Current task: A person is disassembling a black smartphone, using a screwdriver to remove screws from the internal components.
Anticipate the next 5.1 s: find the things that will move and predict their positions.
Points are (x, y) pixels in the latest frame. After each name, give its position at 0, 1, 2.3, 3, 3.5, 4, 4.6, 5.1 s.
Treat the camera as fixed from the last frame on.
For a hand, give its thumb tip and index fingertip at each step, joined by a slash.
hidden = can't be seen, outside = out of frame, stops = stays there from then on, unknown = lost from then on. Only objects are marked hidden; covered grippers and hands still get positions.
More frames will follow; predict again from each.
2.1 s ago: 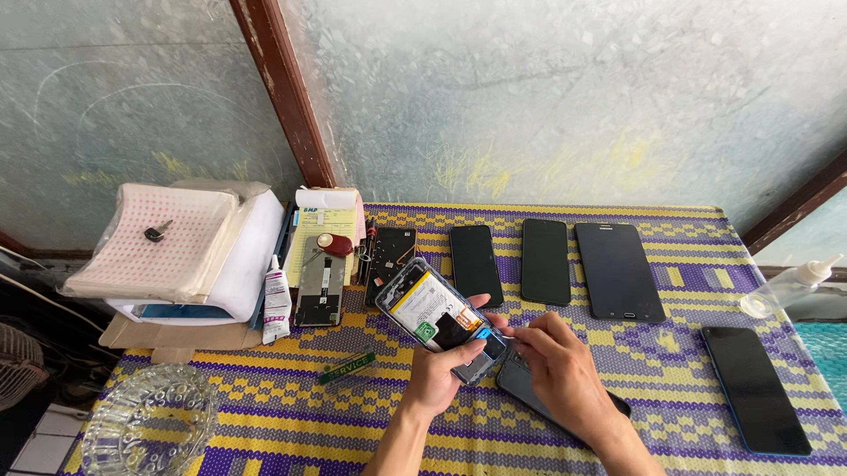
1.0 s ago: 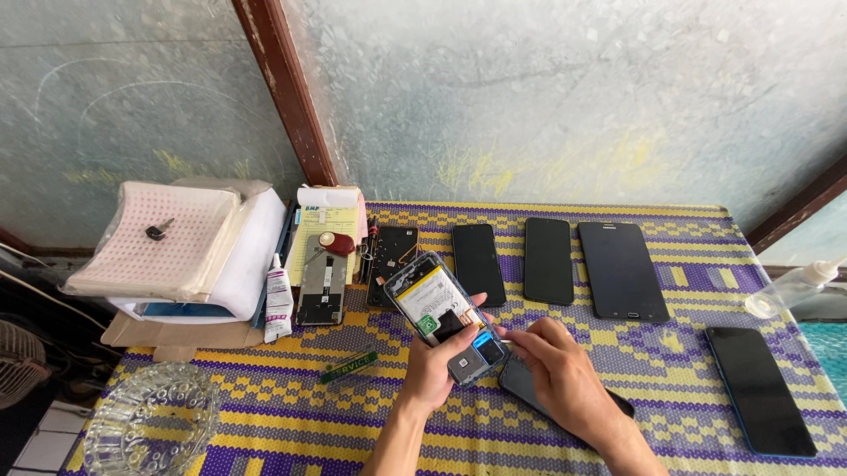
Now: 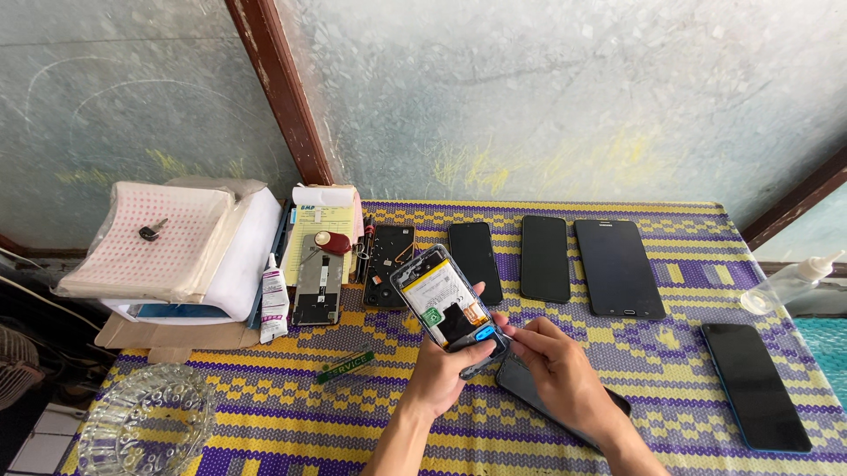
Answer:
right hand: (515, 351)/(499, 340) (510, 352)/(504, 345) (513, 349)/(501, 331) (513, 355)/(505, 344) (510, 356)/(501, 340) (507, 353)/(500, 347) (521, 347)/(501, 321) (516, 348)/(510, 348)

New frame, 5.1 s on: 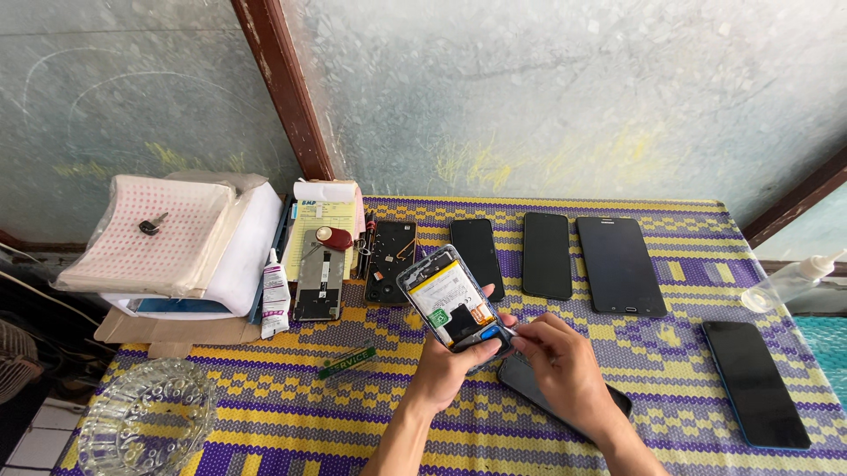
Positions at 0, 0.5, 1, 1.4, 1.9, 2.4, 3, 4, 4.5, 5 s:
opened smartphone with exposed battery: (454, 307) (455, 308) (437, 300) (443, 300) (442, 302) (441, 300) (460, 296) (454, 297) (444, 292) (446, 292)
thin metal tweezers: (511, 332) (513, 331) (526, 321) (531, 321) (534, 327) (527, 321) hidden hidden hidden hidden
left hand: (498, 347)/(491, 295) (499, 346)/(490, 295) (484, 331)/(467, 281) (487, 332)/(470, 284) (487, 334)/(470, 284) (485, 329)/(466, 282) (499, 319)/(487, 276) (493, 327)/(481, 280) (484, 320)/(466, 278) (485, 319)/(466, 277)
right hand: (519, 345)/(512, 345) (518, 343)/(513, 346) (528, 336)/(516, 334) (535, 336)/(519, 331) (542, 337)/(531, 326) (531, 331)/(517, 331) (197, 382)/(211, 395) (185, 407)/(174, 422) unknown

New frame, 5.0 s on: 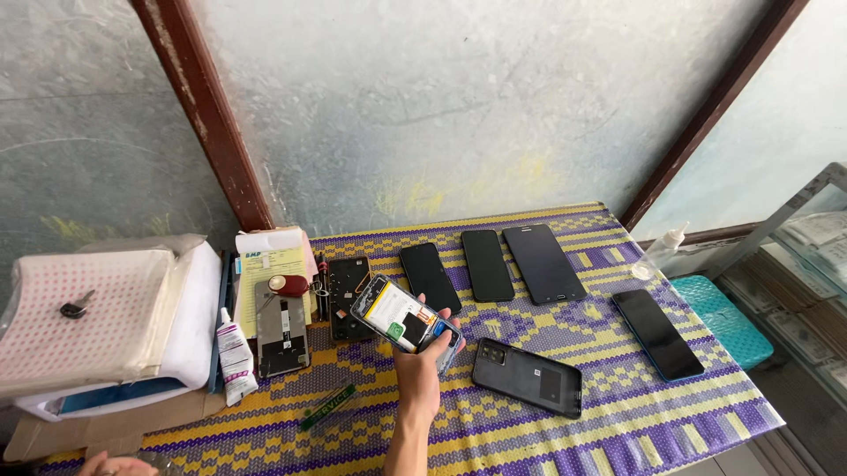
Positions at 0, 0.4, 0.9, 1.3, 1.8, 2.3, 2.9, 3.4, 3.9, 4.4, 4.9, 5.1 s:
opened smartphone with exposed battery: (406, 321) (407, 325) (389, 325) (397, 322) (413, 326) (389, 316) (395, 332) (409, 332) (401, 332) (400, 334) (414, 334) (420, 335)
thin metal tweezers: hidden hidden hidden hidden (509, 427) (509, 427) (509, 427) (509, 427) (474, 422) (467, 304) (484, 321) (495, 323)
round glass ashtray: outside outside outside outside outside (307, 372) (601, 217) (593, 230) stops
left hand: (447, 337)/(421, 303) (447, 340)/(423, 306) (433, 338)/(405, 305) (442, 344)/(420, 312) (452, 344)/(428, 314) (437, 337)/(409, 305) (440, 342)/(410, 311) (452, 347)/(427, 313) (448, 349)/(421, 309) (446, 346)/(427, 311) (463, 349)/(447, 313) (468, 351)/(453, 315)

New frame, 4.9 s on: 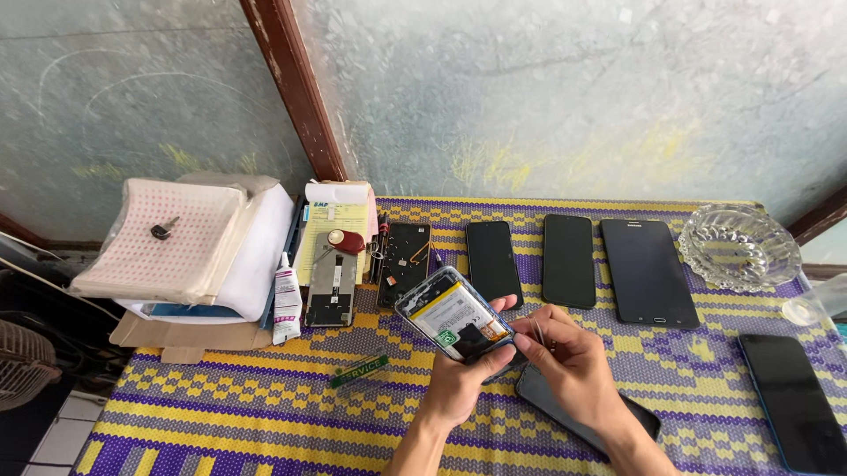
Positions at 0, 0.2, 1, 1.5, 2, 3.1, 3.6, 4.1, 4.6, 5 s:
opened smartphone with exposed battery: (459, 321) (467, 324) (439, 332) (447, 330) (453, 333) (451, 322) (454, 318) stops
thin metal tweezers: (539, 333) (552, 340) (548, 347) hidden hidden hidden (523, 348) (519, 340) stops
left hand: (511, 354)/(504, 307) (517, 357)/(511, 311) (503, 346)/(488, 314) (509, 351)/(498, 324) (515, 357)/(509, 332) (512, 351)/(504, 325) (511, 351)/(505, 322) stops
right hand: (521, 345)/(510, 335) (521, 343)/(515, 345) (542, 355)/(514, 324) (543, 356)/(514, 335) (545, 359)/(517, 345) (531, 359)/(510, 332) stops

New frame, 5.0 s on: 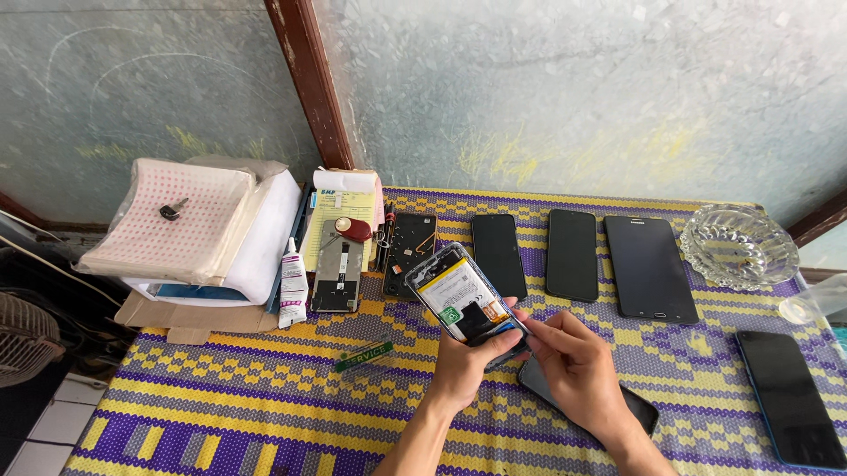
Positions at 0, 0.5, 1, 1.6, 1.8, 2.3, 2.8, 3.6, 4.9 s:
left hand: (517, 339)/(513, 306) (518, 339)/(514, 309) (519, 341)/(516, 310) (521, 340)/(517, 311) (521, 340)/(517, 310) (516, 335)/(511, 305) (513, 329)/(506, 300) (511, 328)/(505, 298) (514, 337)/(502, 285)
right hand: (534, 344)/(519, 319) (533, 345)/(521, 321) (534, 345)/(519, 318) (533, 343)/(521, 317) (537, 341)/(520, 315) (540, 336)/(527, 315) (646, 286)/(635, 282) (778, 236)/(773, 248) (529, 337)/(513, 317)

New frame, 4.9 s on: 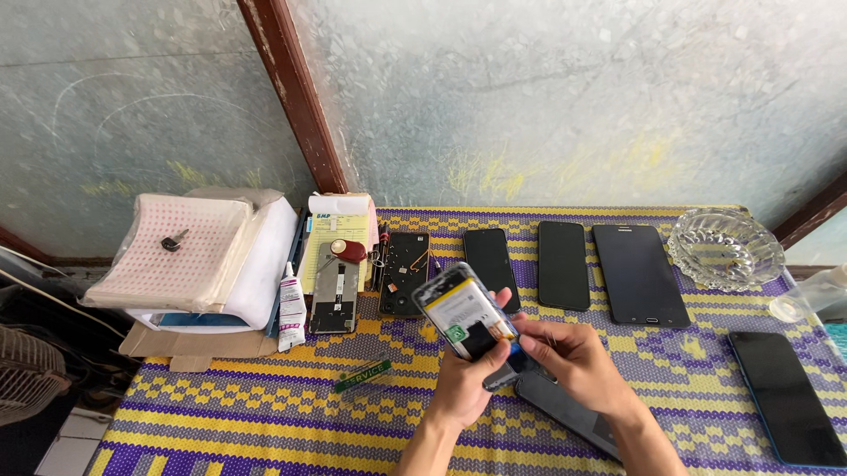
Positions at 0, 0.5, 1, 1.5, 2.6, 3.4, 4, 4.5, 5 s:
opened smartphone with exposed battery: (471, 323) (467, 324) (471, 322) (542, 386) (494, 327) (502, 332) stops
thin metal tweezers: hidden hidden (552, 339) (588, 320) hidden hidden hidden hidden hidden
left hand: (507, 350)/(494, 299) (506, 350)/(494, 307) (497, 341)/(494, 299) (507, 386)/(567, 375) (490, 331)/(497, 294) (496, 335)/(498, 295) (503, 337)/(513, 300) (497, 336)/(501, 295) (502, 337)/(517, 303)
right hand: (523, 349)/(506, 329) (513, 341)/(502, 337) (523, 357)/(509, 330) (565, 331)/(550, 320) (529, 355)/(493, 322) (536, 363)/(496, 328) (528, 360)/(502, 330) stops

